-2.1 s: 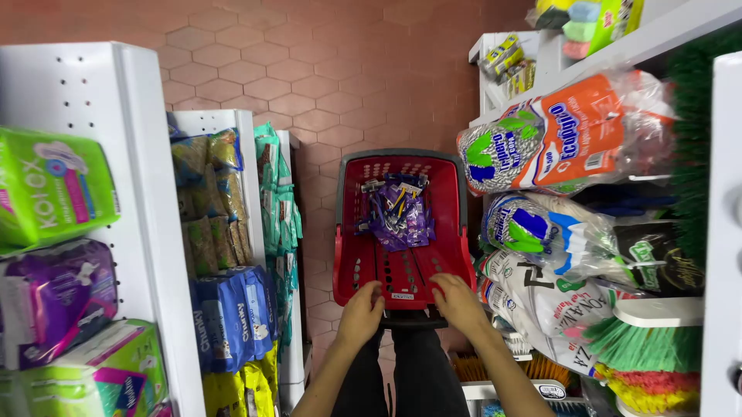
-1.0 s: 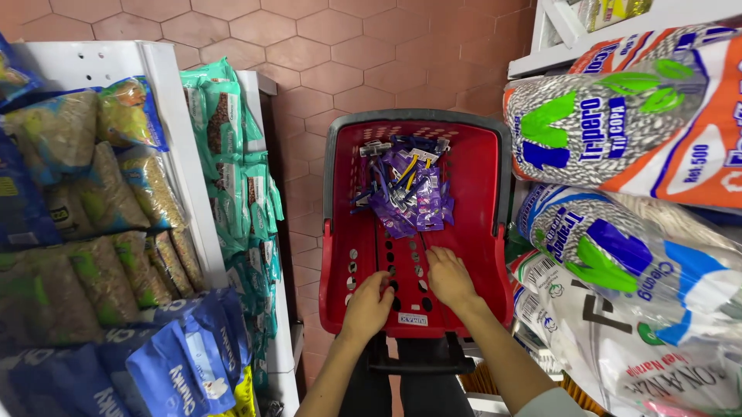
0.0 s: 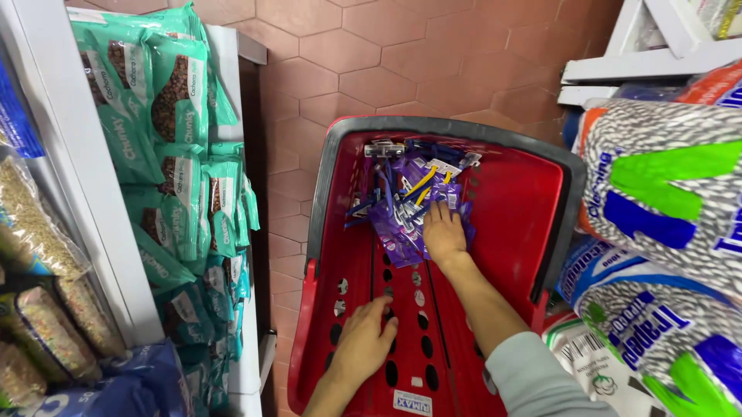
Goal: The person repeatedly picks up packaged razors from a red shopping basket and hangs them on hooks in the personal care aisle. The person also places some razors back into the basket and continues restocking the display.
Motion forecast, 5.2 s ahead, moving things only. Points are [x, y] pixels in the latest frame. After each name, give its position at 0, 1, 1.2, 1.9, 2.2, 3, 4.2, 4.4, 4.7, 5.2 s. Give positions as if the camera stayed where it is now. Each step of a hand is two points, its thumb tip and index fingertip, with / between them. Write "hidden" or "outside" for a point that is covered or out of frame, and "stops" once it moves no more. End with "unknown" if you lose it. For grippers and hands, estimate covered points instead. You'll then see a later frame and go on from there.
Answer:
blue twin razor pack: [408, 222] [423, 238] [439, 251] [460, 384] outside hidden hidden hidden hidden hidden
left hand: [394, 320]/[391, 300] [390, 343]/[390, 329] [390, 361]/[391, 345] [416, 368]/[412, 321] outside unknown
right hand: [431, 227]/[429, 212] [437, 278]/[434, 267] [449, 296]/[447, 281] outside outside unknown

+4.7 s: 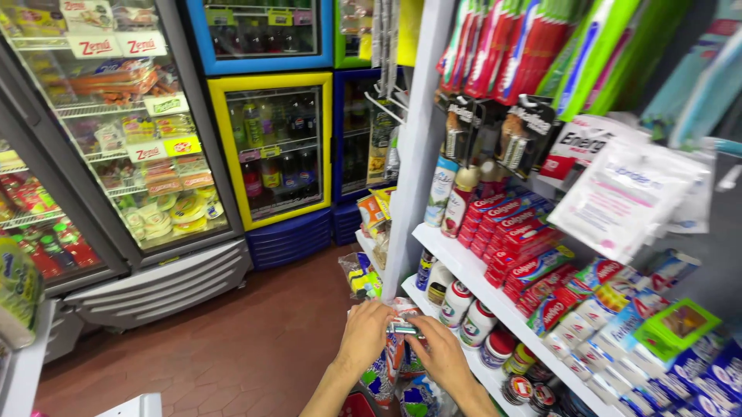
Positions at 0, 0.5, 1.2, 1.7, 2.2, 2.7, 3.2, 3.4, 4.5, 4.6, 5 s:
blue twin razor pack: [401, 336] [446, 331] [597, 319] outside outside outside hidden outside outside outside outside
left hand: [388, 317]/[392, 319] [435, 308]/[437, 284] [565, 307]/[585, 298] [717, 304]/[741, 297] outside outside unknown
right hand: [407, 338]/[407, 320] [460, 332]/[459, 315] [625, 324]/[644, 300] outside outside outside unknown

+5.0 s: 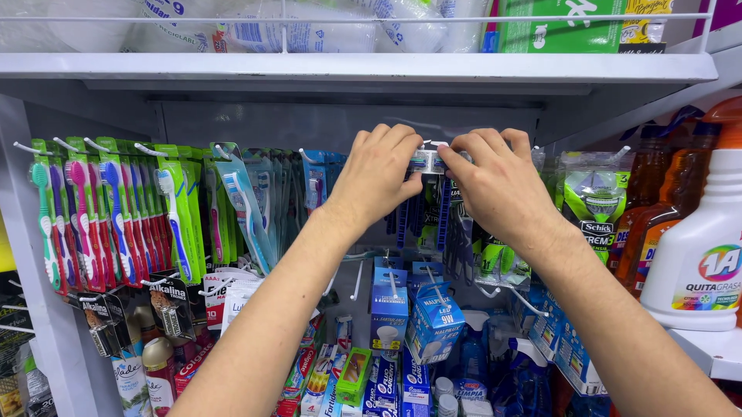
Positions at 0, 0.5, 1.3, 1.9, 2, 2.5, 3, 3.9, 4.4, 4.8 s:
blue twin razor pack: [428, 177] [425, 185] [423, 190] [425, 190] [425, 191] [419, 188] [414, 185] [408, 232] [401, 274] [403, 268]
left hand: [418, 169]/[417, 143] [413, 182]/[415, 150] [402, 192]/[401, 172] [406, 189]/[408, 173] [405, 192]/[407, 173] [405, 184]/[410, 174] [399, 188]/[403, 186] [392, 231]/[395, 202] [382, 272]/[389, 247] [386, 269]/[389, 242]
right hand: [453, 171]/[446, 157] [450, 179]/[441, 164] [451, 186]/[443, 175] [445, 192]/[442, 172] [444, 195]/[441, 172] [443, 189]/[432, 178] [431, 191]/[428, 187] [424, 224]/[425, 216] [420, 269]/[423, 262] [422, 269]/[425, 260]

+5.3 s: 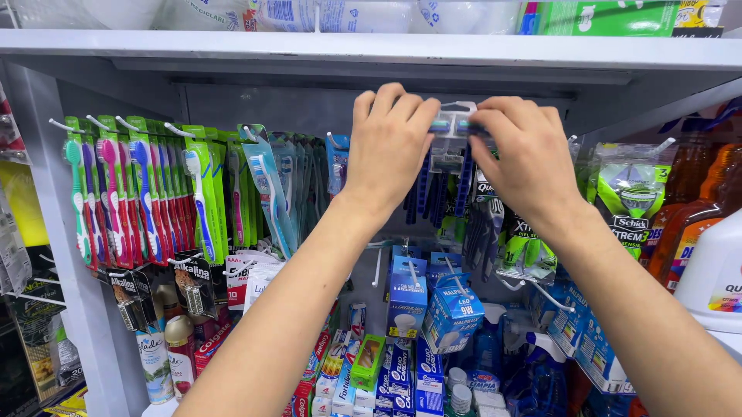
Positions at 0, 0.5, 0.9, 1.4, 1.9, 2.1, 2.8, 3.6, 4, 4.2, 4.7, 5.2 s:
blue twin razor pack: [450, 141] [448, 141] [430, 144] [423, 155] [436, 157] stops
left hand: [425, 133]/[434, 106] [417, 128]/[427, 122] [416, 189]/[420, 183] [416, 204]/[423, 182] [407, 215]/[420, 196] [405, 216]/[417, 200] [407, 227]/[415, 211] [416, 242]/[427, 220] [425, 247]/[436, 222] [431, 253]/[441, 230] [437, 314]/[443, 274] [463, 416]/[458, 366]
right hand: [474, 136]/[474, 120] [467, 139]/[464, 122] [458, 124]/[455, 125] [454, 137]/[450, 143] [485, 129]/[479, 128] [498, 128]/[501, 132] [486, 197]/[487, 189] [493, 229]/[488, 222] [476, 250]/[468, 241] [460, 268]/[448, 255] [468, 298]/[456, 285] [461, 393]/[438, 380]

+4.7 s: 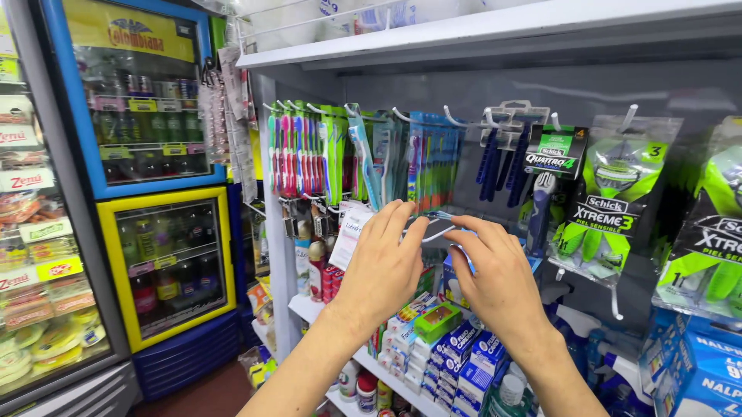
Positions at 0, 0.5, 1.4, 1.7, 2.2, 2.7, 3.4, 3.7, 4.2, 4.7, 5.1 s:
left hand: [414, 249]/[424, 220] [400, 317]/[406, 283] outside outside outside outside outside outside outside outside outside
right hand: [454, 250]/[447, 237] [428, 320]/[410, 301] outside outside outside outside outside outside outside outside outside

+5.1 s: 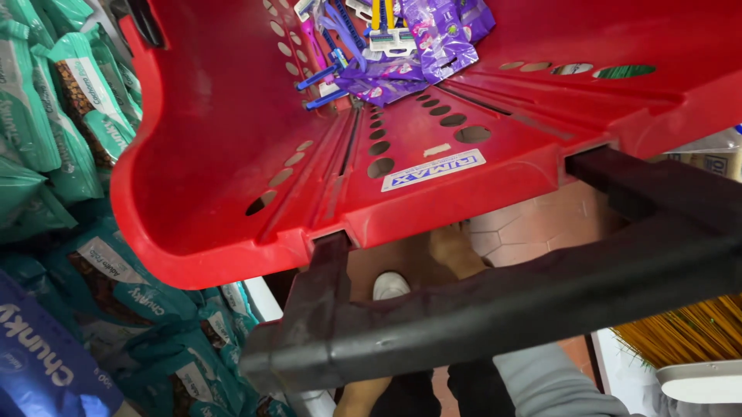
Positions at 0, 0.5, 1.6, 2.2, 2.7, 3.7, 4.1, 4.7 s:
black and green Schick Quattro razor pack: [431, 225] [439, 252] outside hidden hidden hidden hidden hidden
left hand: [392, 329]/[388, 314] [405, 345]/[401, 319] outside/[440, 403] unknown
right hand: [426, 247]/[430, 223] [438, 295]/[440, 257] outside unknown

